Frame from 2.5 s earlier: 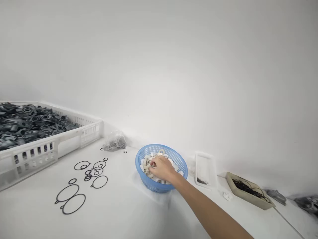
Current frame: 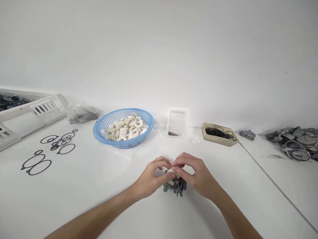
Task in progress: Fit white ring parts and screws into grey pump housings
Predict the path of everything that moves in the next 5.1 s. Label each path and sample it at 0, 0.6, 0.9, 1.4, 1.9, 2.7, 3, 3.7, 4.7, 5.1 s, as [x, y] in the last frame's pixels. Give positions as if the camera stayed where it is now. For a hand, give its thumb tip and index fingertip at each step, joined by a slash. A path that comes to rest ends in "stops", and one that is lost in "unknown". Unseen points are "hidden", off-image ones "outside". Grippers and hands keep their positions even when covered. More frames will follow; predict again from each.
white plastic ring: [170, 173] [172, 172] [174, 176] stops
small metal screw: hidden hidden hidden hidden hidden hidden hidden [179, 154] [181, 169] [181, 169]
left hand: [176, 173]/[175, 176] [171, 167]/[168, 176] [173, 190]/[177, 176] [173, 187]/[176, 173] [175, 189]/[175, 174] [176, 193]/[177, 174] [176, 193]/[176, 174] [174, 190]/[174, 175] [174, 187]/[175, 175] [173, 187]/[175, 175]
right hand: [176, 168]/[173, 171] [178, 179]/[170, 169] [181, 185]/[172, 174] [184, 187]/[174, 174] [190, 153]/[188, 152] [172, 134]/[174, 133] [171, 133]/[173, 132] [175, 153]/[178, 153] [180, 170]/[180, 171] [181, 170]/[182, 171]

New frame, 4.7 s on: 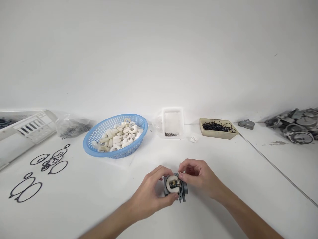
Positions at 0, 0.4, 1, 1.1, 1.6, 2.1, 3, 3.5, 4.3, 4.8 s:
small metal screw: [180, 173] [180, 173] [179, 173] [179, 174] [180, 175] [182, 178] [179, 182] stops
left hand: [174, 195]/[174, 181] [174, 195]/[174, 182] [174, 195]/[174, 181] [174, 195]/[174, 182] [174, 195]/[174, 182] [174, 195]/[174, 183] [175, 200]/[178, 178] stops
right hand: [179, 175]/[180, 175] [179, 175]/[182, 175] [180, 171]/[178, 176] [180, 174]/[178, 177] [181, 178]/[179, 178] [184, 178]/[178, 172] [187, 193]/[171, 176] [187, 192]/[171, 176] [187, 193]/[172, 180] [188, 194]/[172, 184]

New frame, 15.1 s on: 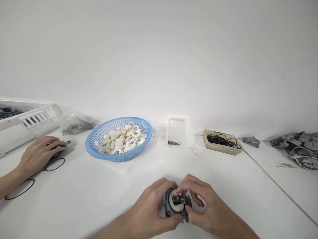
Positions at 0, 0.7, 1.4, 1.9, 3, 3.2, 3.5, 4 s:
left hand: [175, 220]/[180, 198] [170, 217]/[175, 196] [168, 213]/[178, 196] [170, 213]/[177, 195] [170, 214]/[179, 195] [170, 212]/[180, 193] [172, 209]/[181, 192] [173, 212]/[180, 191]
right hand: [192, 210]/[176, 197] [189, 214]/[175, 197] [194, 211]/[178, 188] [193, 211]/[176, 191] [195, 210]/[177, 192] [194, 210]/[176, 191] [193, 210]/[176, 191] [193, 209]/[177, 188]

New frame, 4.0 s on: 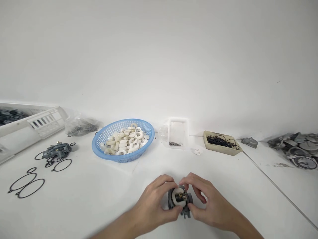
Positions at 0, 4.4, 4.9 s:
left hand: [176, 208]/[182, 190] [64, 146]/[53, 147] [59, 148]/[47, 144]

